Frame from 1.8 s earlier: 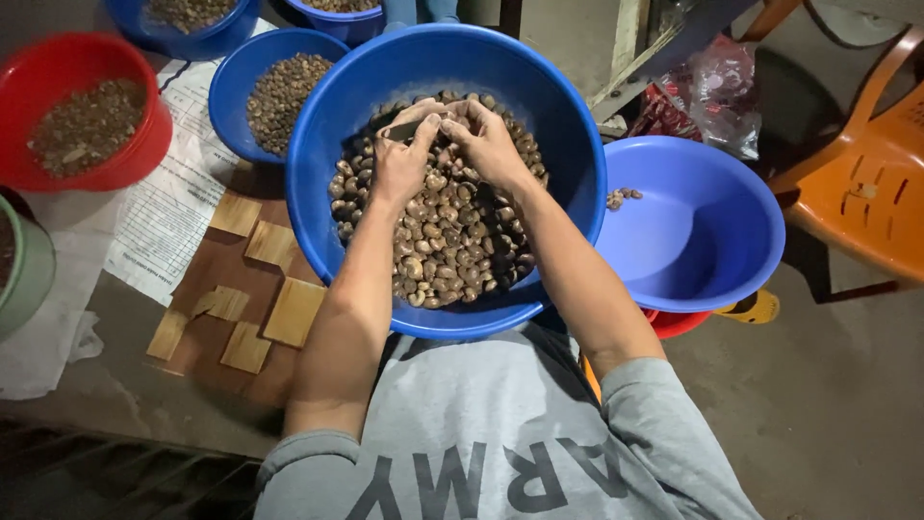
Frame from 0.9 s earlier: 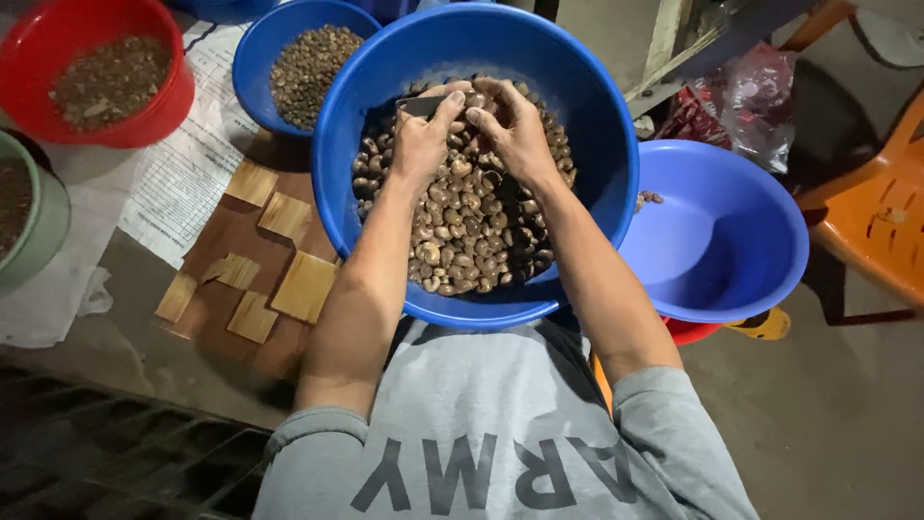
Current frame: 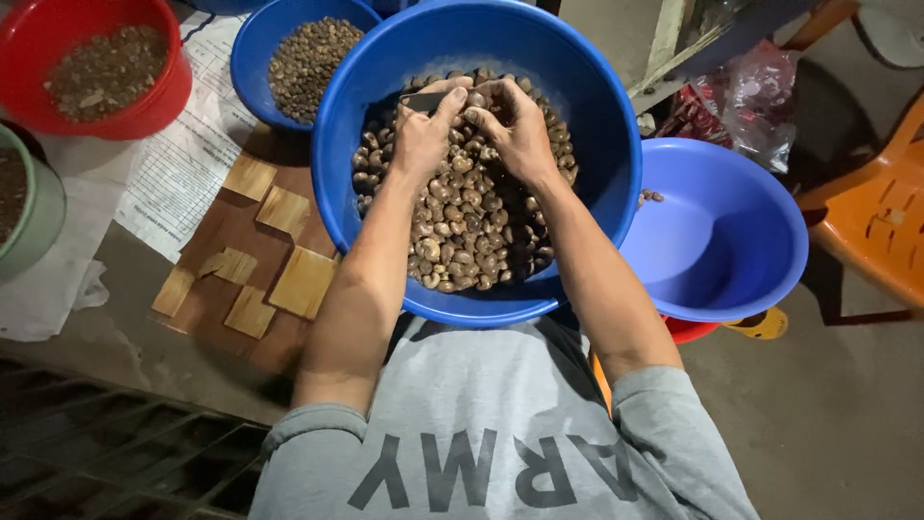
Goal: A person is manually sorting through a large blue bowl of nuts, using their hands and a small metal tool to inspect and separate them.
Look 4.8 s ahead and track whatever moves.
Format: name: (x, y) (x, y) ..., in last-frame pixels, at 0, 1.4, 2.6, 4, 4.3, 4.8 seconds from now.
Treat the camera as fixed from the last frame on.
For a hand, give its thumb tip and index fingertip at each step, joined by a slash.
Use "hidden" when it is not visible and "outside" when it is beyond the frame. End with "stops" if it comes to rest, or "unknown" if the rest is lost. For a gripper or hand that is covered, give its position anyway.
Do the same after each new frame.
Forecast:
small flat metal blade: (424, 101) (427, 105) (425, 101) (450, 119) (447, 124) (448, 127)
left hand: (461, 95)/(469, 84) (465, 97)/(474, 83) (459, 95)/(465, 83) (462, 112)/(464, 99) (457, 120)/(458, 106) (459, 123)/(462, 109)
right hand: (472, 113)/(478, 96) (483, 96)/(469, 87) (473, 112)/(477, 97) (666, 118)/(661, 100) (514, 135)/(512, 108) (499, 155)/(510, 130)

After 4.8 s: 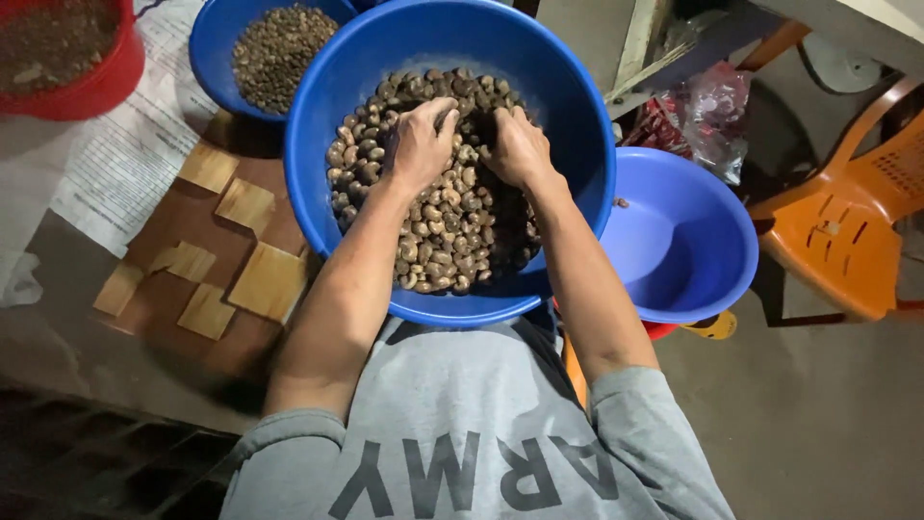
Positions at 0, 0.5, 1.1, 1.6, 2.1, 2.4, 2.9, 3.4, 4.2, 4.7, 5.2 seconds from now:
small flat metal blade: (440, 120) (426, 105) (428, 106) (425, 106) stops
left hand: (452, 116)/(455, 103) (459, 100)/(468, 90) stops
right hand: (487, 151)/(499, 127) (471, 110)/(479, 107) (467, 116)/(480, 102) (477, 101)/(477, 91) (469, 113)/(471, 93) (466, 115)/(472, 102) (468, 112)/(472, 102) (478, 106)/(481, 96) (482, 98)/(477, 88) (489, 98)/(487, 90) (474, 108)/(469, 92)

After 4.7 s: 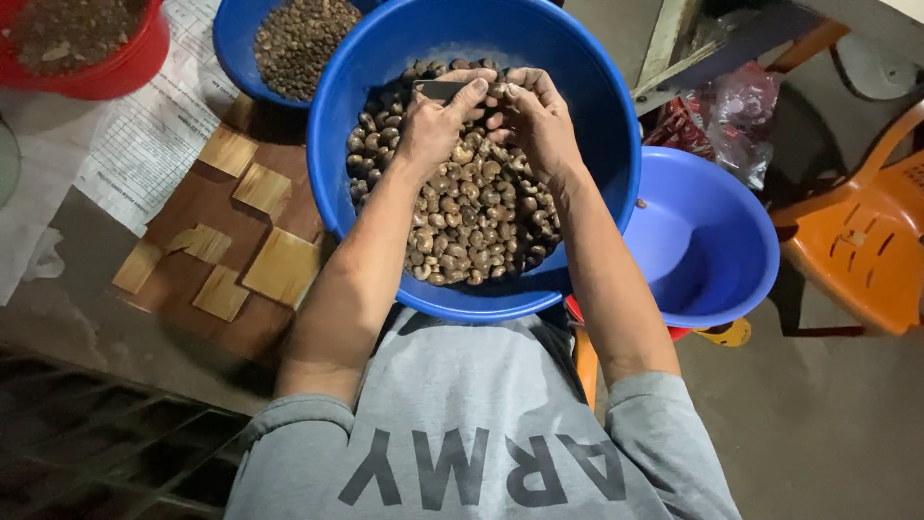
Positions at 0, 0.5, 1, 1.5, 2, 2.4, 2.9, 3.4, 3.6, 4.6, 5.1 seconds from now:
small flat metal blade: (440, 90) (444, 91) (459, 103) (462, 102) (460, 100) (458, 106) (459, 100) (461, 102) (454, 98) (441, 98) (440, 103)
left hand: (484, 87)/(493, 78) (481, 89)/(489, 80) (478, 97)/(483, 87) (480, 100)/(482, 88) (477, 96)/(478, 79) (472, 101)/(473, 92) (491, 100)/(497, 92) (496, 100)/(502, 90) (491, 99)/(496, 88) (484, 95)/(483, 88) (485, 98)/(485, 90)
right hand: (513, 90)/(510, 81) (497, 100)/(493, 82) (667, 86)/(675, 76) (619, 245)/(624, 242) (569, 130)/(567, 97) (494, 157)/(500, 141) (507, 111)/(509, 107) (503, 111)/(509, 104) (497, 110)/(504, 106) (490, 113)/(498, 101) (490, 113)/(502, 116)

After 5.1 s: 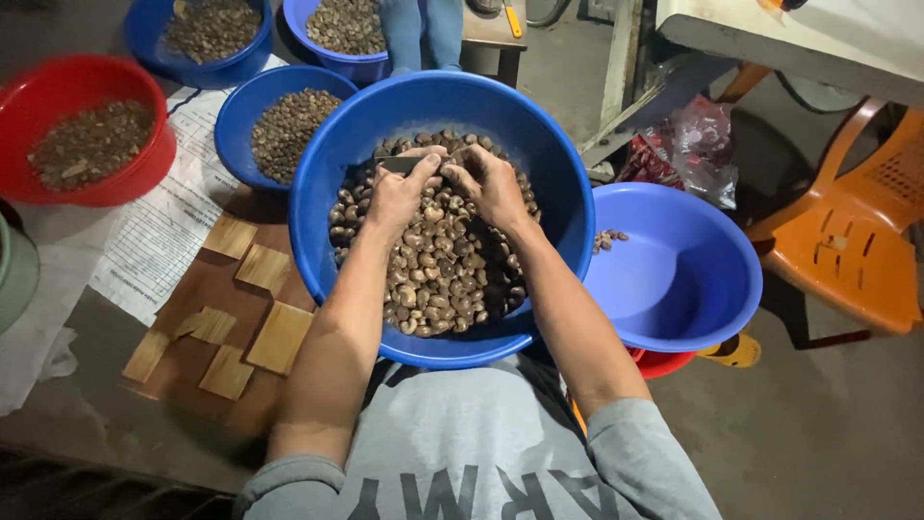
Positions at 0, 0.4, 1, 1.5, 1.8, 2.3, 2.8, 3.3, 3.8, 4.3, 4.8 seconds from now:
left hand: (438, 155)/(439, 148) (434, 152)/(436, 146) (446, 149)/(446, 143) (441, 153)/(439, 150) (434, 151)/(432, 147) (440, 153)/(439, 150) (427, 157)/(431, 156) (421, 165)/(421, 149) (418, 156)/(414, 138) (411, 154)/(410, 139) (416, 148)/(418, 139)
right hand: (445, 167)/(458, 168) (446, 166)/(455, 167) (454, 147)/(443, 160) (444, 168)/(446, 157) (445, 171)/(446, 159) (447, 167)/(450, 168) (534, 135)/(536, 127) (617, 258)/(622, 260) (513, 145)/(506, 130) (428, 200)/(424, 164) (432, 164)/(431, 155)

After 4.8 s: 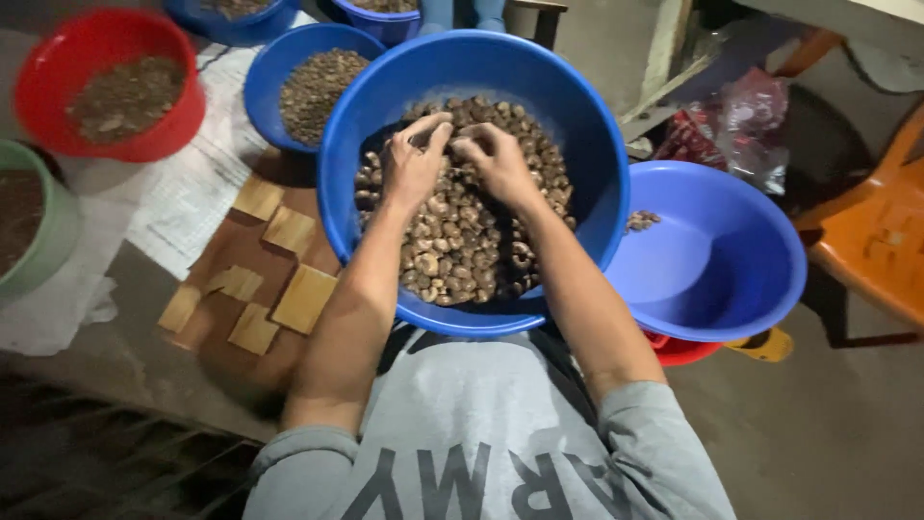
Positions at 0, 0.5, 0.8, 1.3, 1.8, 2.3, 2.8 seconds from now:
right hand: (462, 146)/(461, 136) (476, 131)/(465, 123) (472, 134)/(469, 125) (473, 133)/(474, 120) (469, 140)/(471, 123) (466, 150)/(471, 120) (460, 155)/(464, 127)

